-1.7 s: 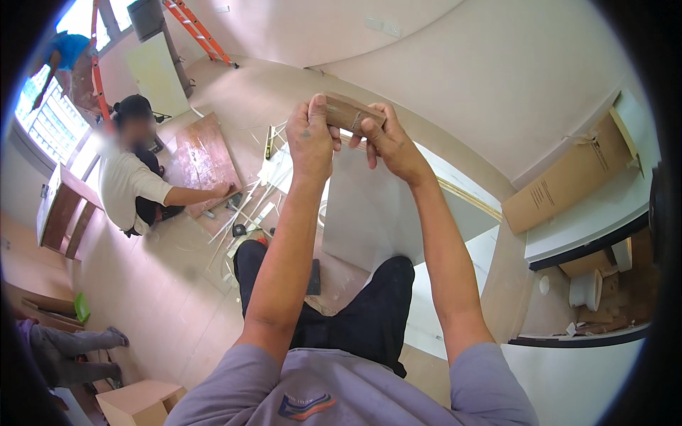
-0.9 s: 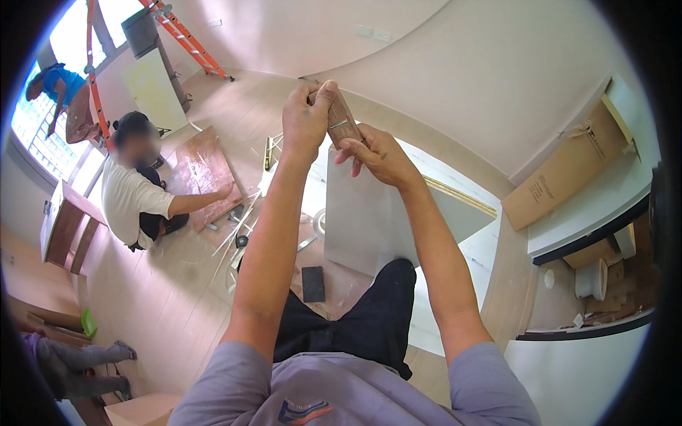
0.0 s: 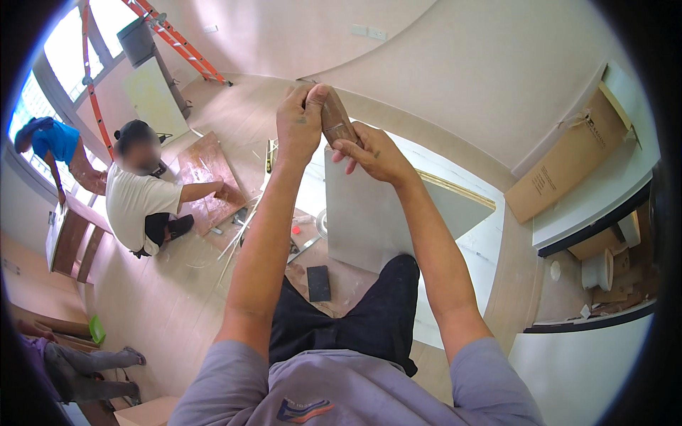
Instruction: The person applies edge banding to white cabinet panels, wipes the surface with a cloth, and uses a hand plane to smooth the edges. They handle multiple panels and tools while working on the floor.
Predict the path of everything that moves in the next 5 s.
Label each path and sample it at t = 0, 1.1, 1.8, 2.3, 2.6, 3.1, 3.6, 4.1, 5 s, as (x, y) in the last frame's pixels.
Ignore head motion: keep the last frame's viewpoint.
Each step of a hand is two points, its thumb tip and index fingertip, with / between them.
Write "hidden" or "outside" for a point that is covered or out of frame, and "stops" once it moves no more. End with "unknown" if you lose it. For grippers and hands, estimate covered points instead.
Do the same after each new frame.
small wooden hand plane: (336, 119) (332, 120) (337, 129) (336, 129) (339, 131) (336, 126) (334, 131) (335, 131) (362, 132)
left hand: (323, 86)/(323, 91) (316, 99)/(321, 93) (314, 105)/(321, 100) (317, 101)/(322, 99) (326, 104)/(326, 95) (320, 100)/(328, 93) (320, 108)/(324, 98) (309, 118)/(324, 93) (355, 101)/(376, 108)
right hand: (335, 143)/(337, 142) (336, 141)/(340, 145) (340, 153)/(348, 157) (339, 156)/(346, 153) (339, 158)/(345, 152) (338, 156)/(343, 147) (337, 159)/(339, 155) (350, 146)/(344, 162) (372, 129)/(374, 107)

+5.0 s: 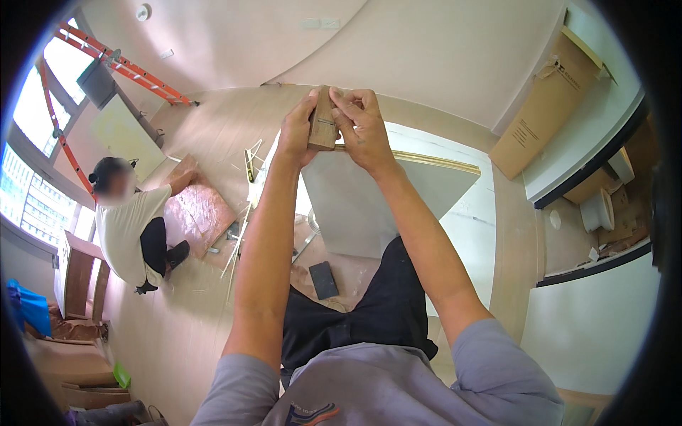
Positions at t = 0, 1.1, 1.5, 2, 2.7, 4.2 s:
small wooden hand plane: (324, 119) (334, 130) (333, 124) (337, 124) (335, 128) (321, 125)
left hand: (310, 91)/(334, 93) (331, 102)/(345, 104) (327, 98)/(342, 94) (333, 99)/(344, 95) (330, 99)/(344, 96) (312, 95)/(336, 100)
right hand: (332, 114)/(330, 92) (350, 106)/(349, 108) (350, 101)/(351, 101) (354, 99)/(356, 100) (345, 103)/(355, 105) (339, 132)/(339, 98)

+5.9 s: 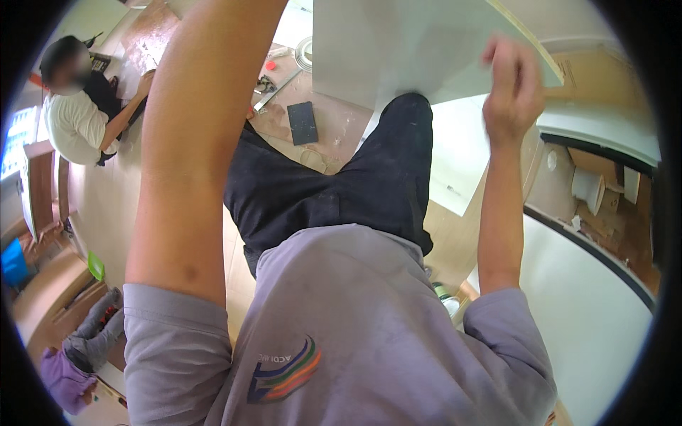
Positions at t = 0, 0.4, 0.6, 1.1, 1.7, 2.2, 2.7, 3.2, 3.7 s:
right hand: (496, 56)/(489, 57) (385, 274)/(383, 279) (342, 263)/(347, 267) (377, 262)/(389, 261) unknown

